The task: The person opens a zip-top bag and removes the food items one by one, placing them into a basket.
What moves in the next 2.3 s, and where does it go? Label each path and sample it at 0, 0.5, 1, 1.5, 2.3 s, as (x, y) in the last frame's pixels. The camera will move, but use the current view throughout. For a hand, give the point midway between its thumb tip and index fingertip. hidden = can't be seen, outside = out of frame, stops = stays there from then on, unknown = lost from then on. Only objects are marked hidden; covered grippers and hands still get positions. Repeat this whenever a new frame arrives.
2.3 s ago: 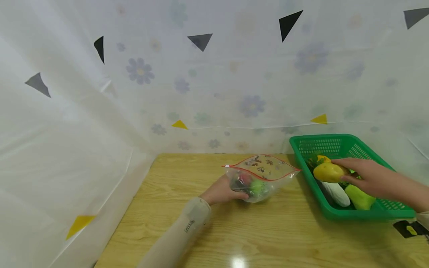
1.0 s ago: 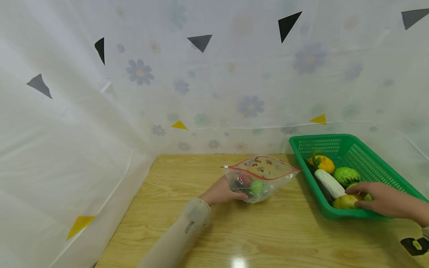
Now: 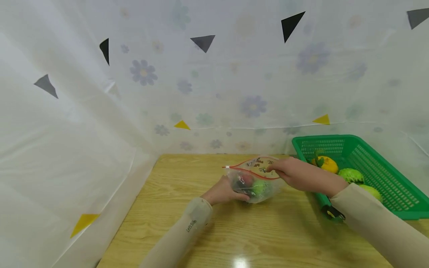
dark avocado: (239, 185) (239, 185) (242, 185) (248, 180) (258, 172)
right hand: (272, 172) (251, 180) (239, 180) unknown

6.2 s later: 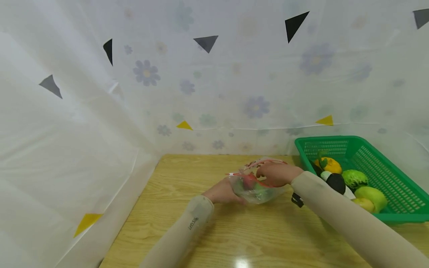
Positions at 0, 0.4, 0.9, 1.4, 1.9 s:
bumpy green chayote: (261, 190) (260, 188) (261, 184) (261, 178) (282, 169)
right hand: (259, 183) (258, 185) (256, 184) (256, 179) (277, 168)

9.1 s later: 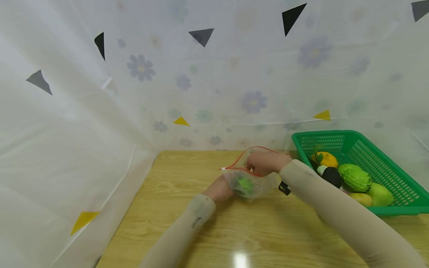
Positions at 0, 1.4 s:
small green striped melon: (245, 185) (258, 167)

